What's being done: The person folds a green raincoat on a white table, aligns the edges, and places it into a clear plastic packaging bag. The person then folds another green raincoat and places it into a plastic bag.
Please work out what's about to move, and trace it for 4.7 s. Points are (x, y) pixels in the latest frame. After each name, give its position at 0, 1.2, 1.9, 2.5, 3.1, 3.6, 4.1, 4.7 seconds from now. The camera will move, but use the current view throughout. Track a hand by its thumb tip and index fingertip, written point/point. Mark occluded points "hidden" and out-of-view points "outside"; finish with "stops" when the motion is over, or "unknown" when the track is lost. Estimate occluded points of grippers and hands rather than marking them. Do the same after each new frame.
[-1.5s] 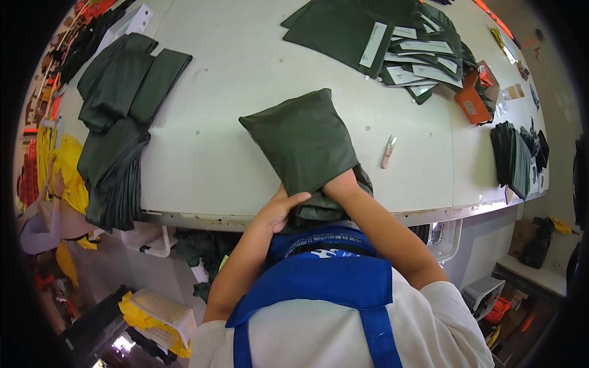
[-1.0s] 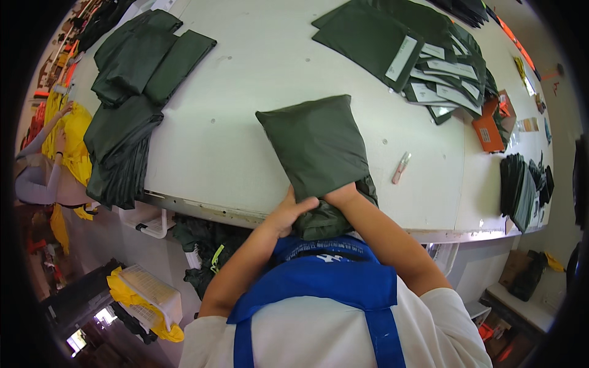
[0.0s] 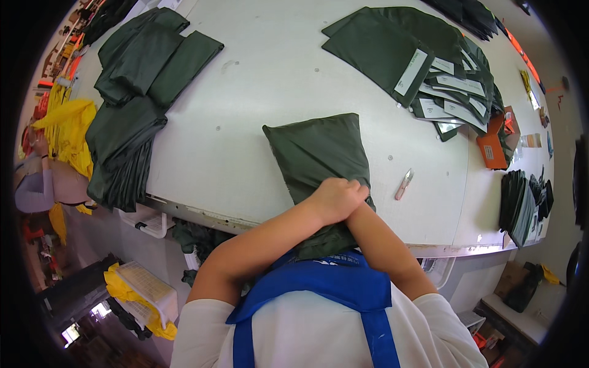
green zippered packaging bag: (320, 158) (322, 167) (344, 162) (355, 183) (357, 191) (369, 210) (384, 214) (390, 219)
folded green raincoat: (328, 239) (323, 229) (327, 218) (313, 178) (316, 179) (342, 195) (352, 208) (360, 208)
left hand: (356, 199)/(356, 198) (312, 234)/(291, 201) (290, 221)/(274, 197) (297, 166)/(291, 161) (312, 167)/(308, 162) (336, 182)/(333, 184) (351, 187)/(358, 198) (345, 197)/(345, 188)
right hand: (316, 182)/(324, 155) (339, 238)/(333, 216) (403, 202)/(416, 186) (375, 199)/(385, 170) (324, 159)/(337, 111) (353, 168)/(350, 152) (372, 180)/(363, 167) (386, 170)/(371, 159)

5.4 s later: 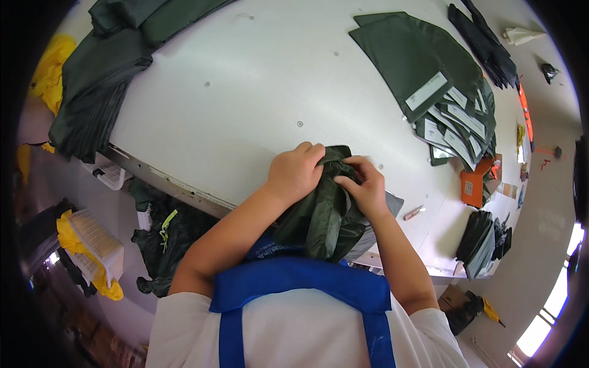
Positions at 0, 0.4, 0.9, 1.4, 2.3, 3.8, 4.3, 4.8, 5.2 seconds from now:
green zippered packaging bag: (364, 221) (367, 204) (350, 183) (356, 181) (346, 168) (346, 181) (349, 171) stops
folded green raincoat: (327, 210) (321, 203) (329, 191) (316, 182) (317, 169) (313, 169) (312, 170) (305, 180) (313, 177)
left hand: (318, 162)/(319, 156) (311, 169)/(316, 159) (293, 188)/(297, 178) (299, 195)/(292, 181) (298, 185)/(307, 178) (303, 163)/(287, 141) (299, 170)/(291, 151) (300, 177)/(294, 166) (306, 169)/(304, 157)
right hand: (339, 177)/(354, 161) (342, 159)/(355, 147) (323, 248)/(350, 212) (316, 205)/(309, 195) (318, 204)/(318, 192) (325, 142)/(327, 134) (312, 182)/(303, 168) (304, 185)/(308, 168) (310, 194)/(316, 162)

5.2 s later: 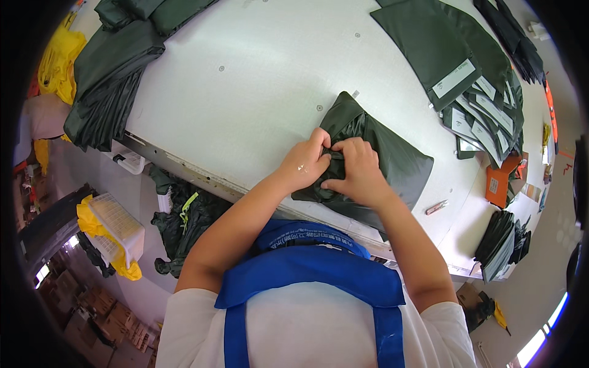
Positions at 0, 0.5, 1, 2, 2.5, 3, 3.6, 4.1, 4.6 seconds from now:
green zippered packaging bag: (373, 161) (387, 165) (382, 173) (385, 176) (384, 176) (383, 177) (393, 176) (387, 167) (382, 173)
folded green raincoat: (333, 166) (348, 155) (363, 145) hidden hidden hidden (372, 145) (363, 140) (359, 147)
left hand: (326, 157)/(324, 145) (351, 167)/(350, 155) (344, 159)/(342, 148) (366, 165)/(367, 159) (360, 160)/(362, 153) (359, 158)/(361, 151) (346, 171)/(341, 166) (332, 187)/(328, 184) (340, 176)/(333, 173)
right hand: (329, 184)/(336, 150) (355, 170)/(356, 156) (371, 174)/(386, 151) (350, 172)/(354, 153) (334, 207)/(336, 201) (333, 203)/(335, 198) (345, 186)/(356, 185) (343, 181)/(349, 179) (365, 155)/(367, 149)

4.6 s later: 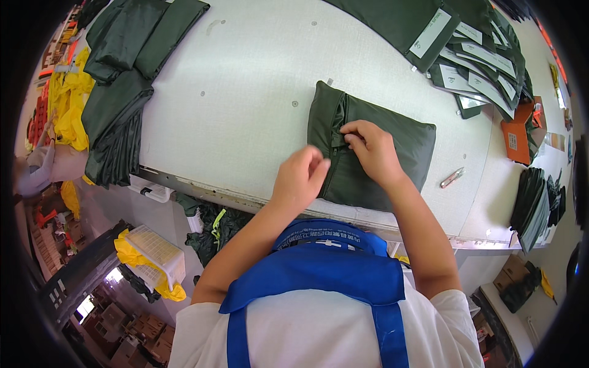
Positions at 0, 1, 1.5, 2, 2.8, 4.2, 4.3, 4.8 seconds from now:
green zippered packaging bag: (370, 152) (365, 157) (363, 155) (367, 147) (367, 146) (448, 268) (451, 263) (447, 241)
left hand: (327, 164)/(319, 163) (325, 131)/(321, 116) (323, 126)/(320, 111) (326, 127)/(323, 119) (332, 159)/(311, 128) (411, 291)/(413, 272) (411, 283)/(413, 266) (361, 264)/(364, 247)
right hand: (347, 137)/(348, 131) (331, 133)/(338, 122) (334, 133)/(334, 119) (333, 159)/(337, 157) (341, 92)/(343, 90) (447, 284)/(449, 282) (449, 282)/(450, 281) (402, 255)/(405, 252)

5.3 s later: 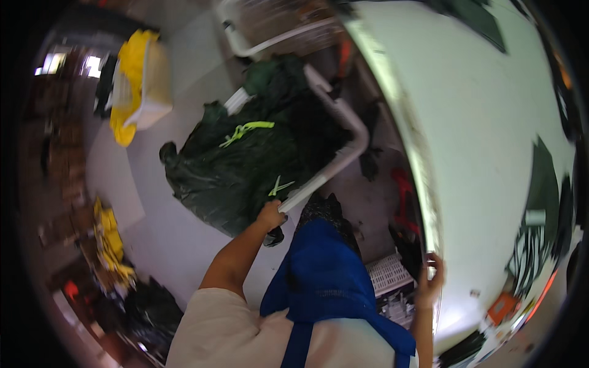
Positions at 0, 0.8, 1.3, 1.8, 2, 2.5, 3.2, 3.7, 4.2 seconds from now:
green hooded raincoat: (225, 179) (207, 177) (117, 208) hidden (569, 155) (556, 175) hidden hidden (549, 181)
left hand: (283, 215)/(278, 201) (196, 232)/(199, 224) unknown
right hand: (424, 264)/(431, 252) (347, 184)/(366, 142) (262, 229)/(257, 207) (538, 254)/(539, 232) (525, 234)/(522, 225) (499, 246)/(492, 226) (524, 280)/(531, 281) (512, 271)/(530, 279) (479, 295)/(482, 288)

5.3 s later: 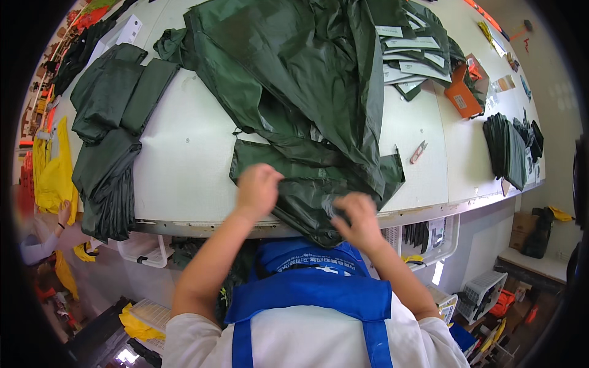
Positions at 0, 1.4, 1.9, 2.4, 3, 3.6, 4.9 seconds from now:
green hooded raincoat: (304, 97) (302, 106) (302, 114) (299, 117) (301, 114) (300, 113) (309, 108)
pink thread snips: (419, 152) (419, 152) (412, 150) (394, 145) (298, 164) (302, 166) (419, 152)
left hand: (275, 187)/(278, 179) (250, 141)/(247, 140) (260, 160)/(260, 145) (263, 172)/(251, 141) (274, 184)/(274, 180) (274, 186)/(279, 182) (335, 196)/(343, 178)
right hand: (338, 222)/(341, 202) (407, 160)/(422, 155) (417, 153)/(420, 139) (396, 154)/(396, 148) (304, 172)/(301, 164) (317, 168)/(317, 158) (382, 143)/(390, 133)

